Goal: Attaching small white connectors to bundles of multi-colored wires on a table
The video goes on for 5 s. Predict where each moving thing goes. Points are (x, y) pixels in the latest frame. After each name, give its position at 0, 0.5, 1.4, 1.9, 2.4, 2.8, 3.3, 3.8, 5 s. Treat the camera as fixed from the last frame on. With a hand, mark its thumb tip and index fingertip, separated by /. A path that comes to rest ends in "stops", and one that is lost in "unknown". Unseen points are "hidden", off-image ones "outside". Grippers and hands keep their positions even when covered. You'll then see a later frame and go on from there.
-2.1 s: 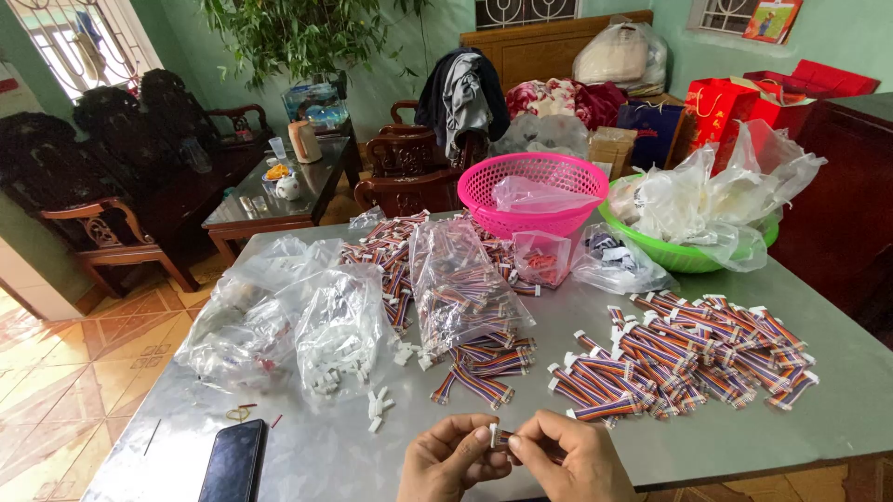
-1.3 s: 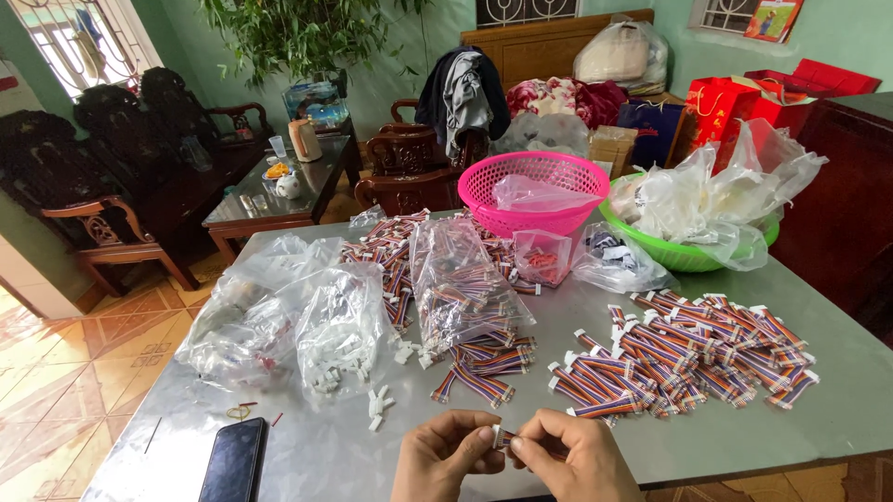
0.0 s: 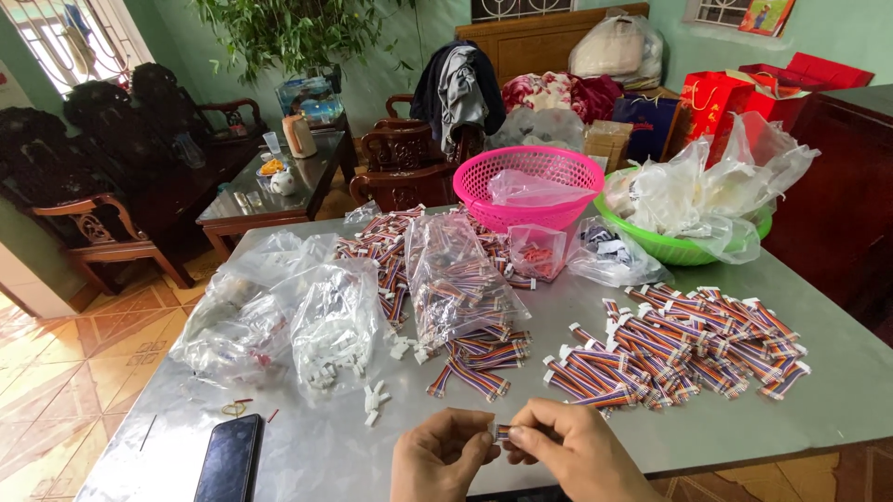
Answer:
multi-colored wire bundle: (519, 438) (522, 444) (507, 449) (506, 454) (506, 451) (575, 379) hidden hidden hidden
small white connector: (493, 430) (493, 434) (489, 434) (489, 434) (525, 392) (550, 363) hidden hidden hidden
multi-colored wire bundle: hidden hidden hidden hidden hidden hidden hidden (435, 398) (500, 411)
left hand: (486, 436)/(492, 423) (487, 436)/(494, 425) (483, 425)/(489, 439) (484, 423)/(488, 445) (491, 426)/(493, 446) (503, 416)/(487, 398) (437, 388)/(448, 380) (428, 360)/(431, 359) (501, 443)/(474, 398)
right hand: (512, 434)/(515, 453) (507, 441)/(512, 454) (496, 442)/(496, 452) (497, 439)/(499, 451) (498, 443)/(508, 457) (564, 385)/(568, 366) (519, 426)/(524, 394) (475, 444)/(485, 385) (488, 438)/(489, 442)

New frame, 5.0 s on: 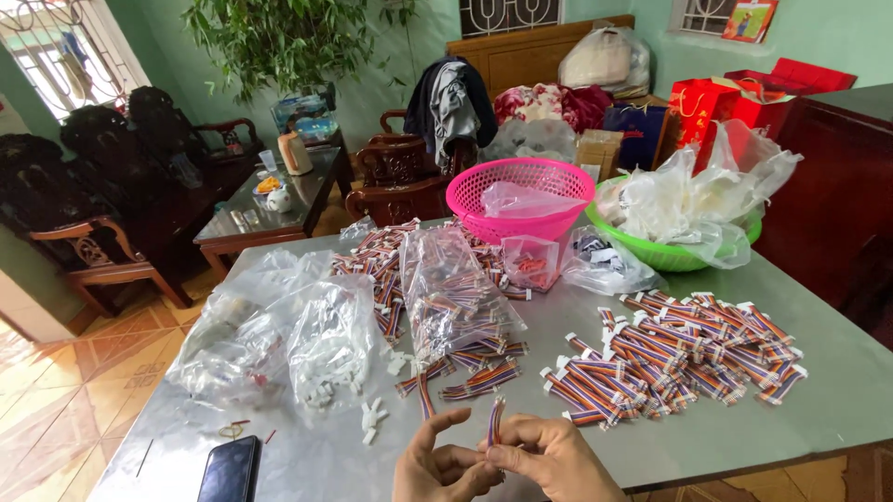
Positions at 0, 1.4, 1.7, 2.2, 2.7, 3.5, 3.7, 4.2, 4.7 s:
multi-colored wire bundle: (495, 425) (502, 489) (506, 497) (512, 498) (509, 497) (501, 464) (506, 446) (498, 453) (512, 443)
small white connector: hidden hidden hidden hidden hidden hidden (362, 437) (420, 439) (485, 440)
left hand: (497, 458)/(470, 413) (497, 460)/(492, 457) (500, 462)/(492, 467) (505, 463)/(498, 468) (498, 458)/(490, 465) (484, 454)/(486, 462) (389, 446)/(366, 434) (454, 463)/(445, 466) (490, 449)/(483, 442)
right hand: (484, 454)/(485, 458) (484, 468)/(512, 493) (485, 473)/(503, 493) (497, 473)/(516, 490) (493, 469)/(520, 487) (488, 460)/(500, 481) (504, 444)/(502, 462) (493, 457)/(488, 463) (504, 443)/(494, 447)

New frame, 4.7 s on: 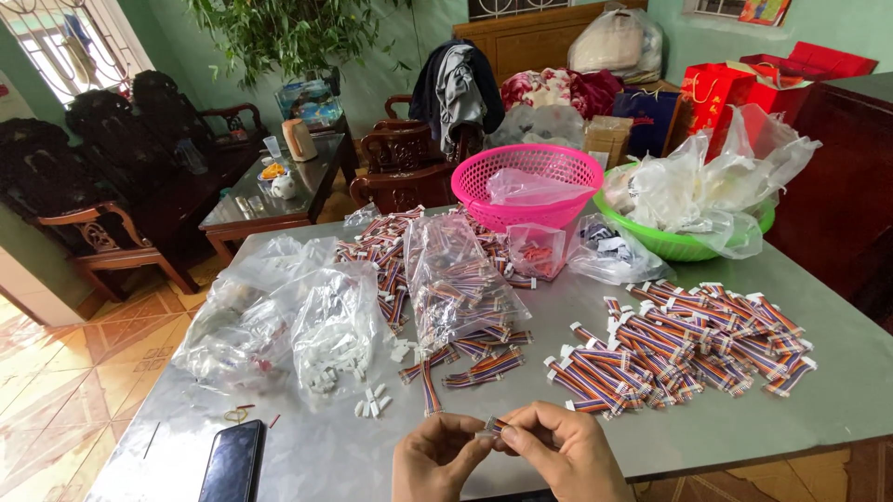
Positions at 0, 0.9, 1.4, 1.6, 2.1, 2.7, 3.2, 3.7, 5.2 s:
left hand: (491, 438)/(484, 431) (475, 425)/(483, 413) (479, 427)/(484, 417) (478, 426)/(485, 418) (478, 425)/(485, 418) (480, 429)/(489, 421) (484, 438)/(490, 424) (489, 446)/(495, 432) (488, 439)/(495, 430)
right hand: (505, 433)/(496, 436) (505, 439)/(502, 449) (505, 438)/(502, 448) (506, 439)/(504, 448) (507, 440)/(504, 449) (505, 439)/(508, 453) (508, 441)/(517, 460) (512, 444)/(522, 464) (502, 446)/(508, 455)

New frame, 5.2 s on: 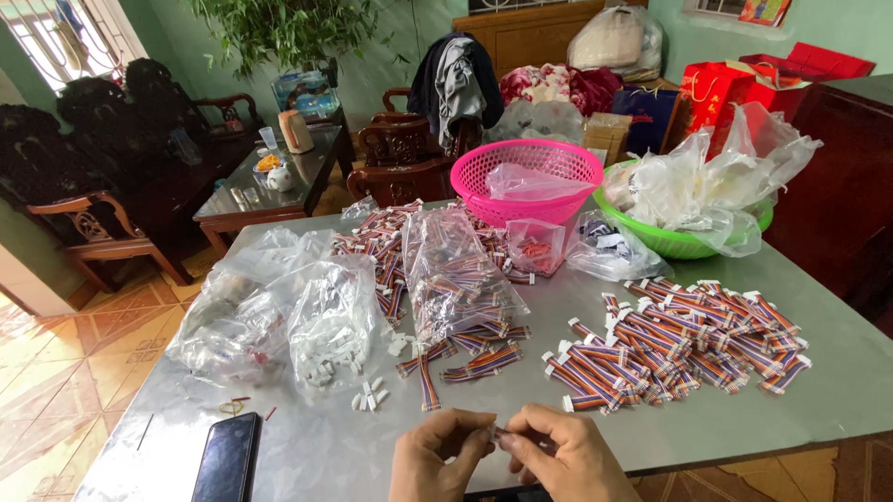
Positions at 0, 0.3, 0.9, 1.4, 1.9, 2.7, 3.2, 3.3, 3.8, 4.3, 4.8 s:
multi-colored wire bundle: (513, 439) (515, 436) (507, 446) (502, 446) (501, 452) (573, 376) hidden hidden hidden hidden hidden
small white connector: (493, 431) (489, 420) (489, 434) hidden hidden (550, 360) hidden hidden hidden hidden hidden
multi-colored wire bundle: (426, 383) (426, 383) (426, 383) (426, 383) (426, 383) (411, 370) (494, 406) (503, 410) (509, 433) (502, 468) (500, 455)
left hand: (488, 432)/(494, 424) (481, 421)/(486, 434) (484, 426)/(492, 438) (476, 420)/(474, 447) (485, 429)/(486, 452) (394, 400)/(405, 393) (492, 440)/(468, 407) (500, 444)/(475, 411) (512, 466)/(483, 423) (495, 443)/(489, 445) (494, 436)/(488, 445)
right hand: (502, 439)/(508, 448) (502, 433)/(500, 447) (493, 444)/(490, 450) (491, 438)/(490, 452) (488, 447)/(490, 462) (541, 408)/(547, 391) (488, 439)/(480, 429) (493, 443)/(488, 439) (498, 433)/(509, 448) (482, 449)/(507, 474) (491, 448)/(512, 469)

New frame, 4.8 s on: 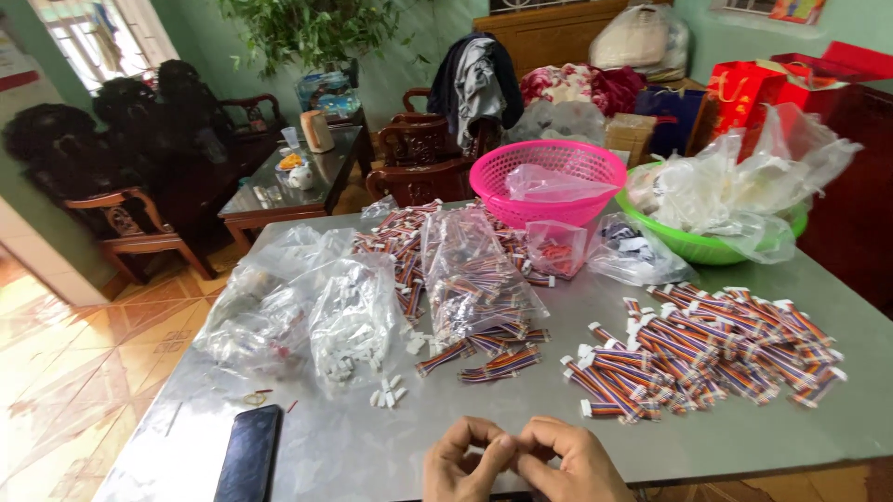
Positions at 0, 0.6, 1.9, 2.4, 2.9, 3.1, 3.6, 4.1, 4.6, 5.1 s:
multi-colored wire bundle: (516, 457) (527, 428) (546, 435) (544, 437) (542, 437) (543, 438) (545, 439) (539, 444) stops
small white connector: hidden (357, 402) (504, 425) (504, 425) (503, 423) (503, 423) (505, 424) (509, 436) (513, 438) (516, 441)
left hand: (510, 438)/(504, 447) (369, 412)/(362, 392) (498, 421)/(506, 411) (498, 420)/(506, 413) (496, 419)/(504, 409) (496, 420)/(504, 409) (497, 419)/(505, 411) (502, 432)/(508, 424) (504, 441)/(512, 426) (506, 444)/(516, 432)
right hand: (507, 450)/(528, 472) (525, 427)/(521, 443) (527, 433)/(524, 443) (528, 434)/(526, 443) (527, 435)/(527, 441) (526, 434)/(527, 442) (526, 434)/(526, 441) (528, 439)/(534, 459) (532, 440)/(544, 464) (527, 446)/(538, 463)

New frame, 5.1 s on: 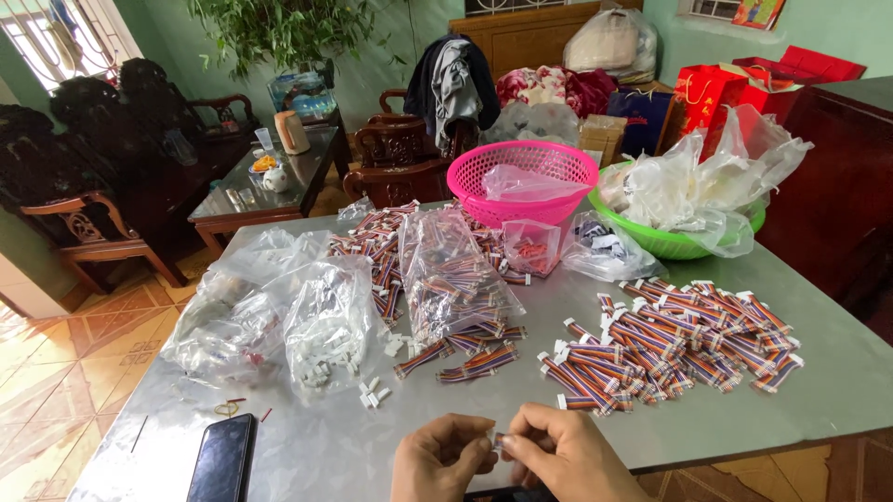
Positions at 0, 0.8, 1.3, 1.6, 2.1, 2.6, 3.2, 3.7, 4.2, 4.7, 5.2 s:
multi-colored wire bundle: (515, 443) (502, 443) (502, 452) (498, 451) (504, 447) hidden hidden hidden hidden hidden hidden
multi-colored wire bundle: hidden hidden hidden hidden (485, 356) (487, 359) (479, 383) (486, 416) (495, 440) (498, 466) (489, 444)
left hand: (483, 441)/(493, 429) (474, 424)/(480, 440) (479, 430)/(485, 446) (475, 425)/(475, 453) (484, 425)/(487, 446) (472, 429)/(474, 425) (481, 423)/(478, 413) (489, 448)/(486, 454) (486, 437)/(476, 421) (498, 439)/(492, 443) (480, 427)/(478, 435)
right hand: (503, 441)/(514, 458) (491, 447)/(497, 458) (489, 442)/(492, 460) (489, 442)/(491, 458) (491, 443)/(493, 451) (505, 364)/(502, 342) (479, 400)/(487, 409) (480, 432)/(478, 432) (482, 437)/(497, 448) (484, 453)/(504, 466) (484, 434)/(487, 454)

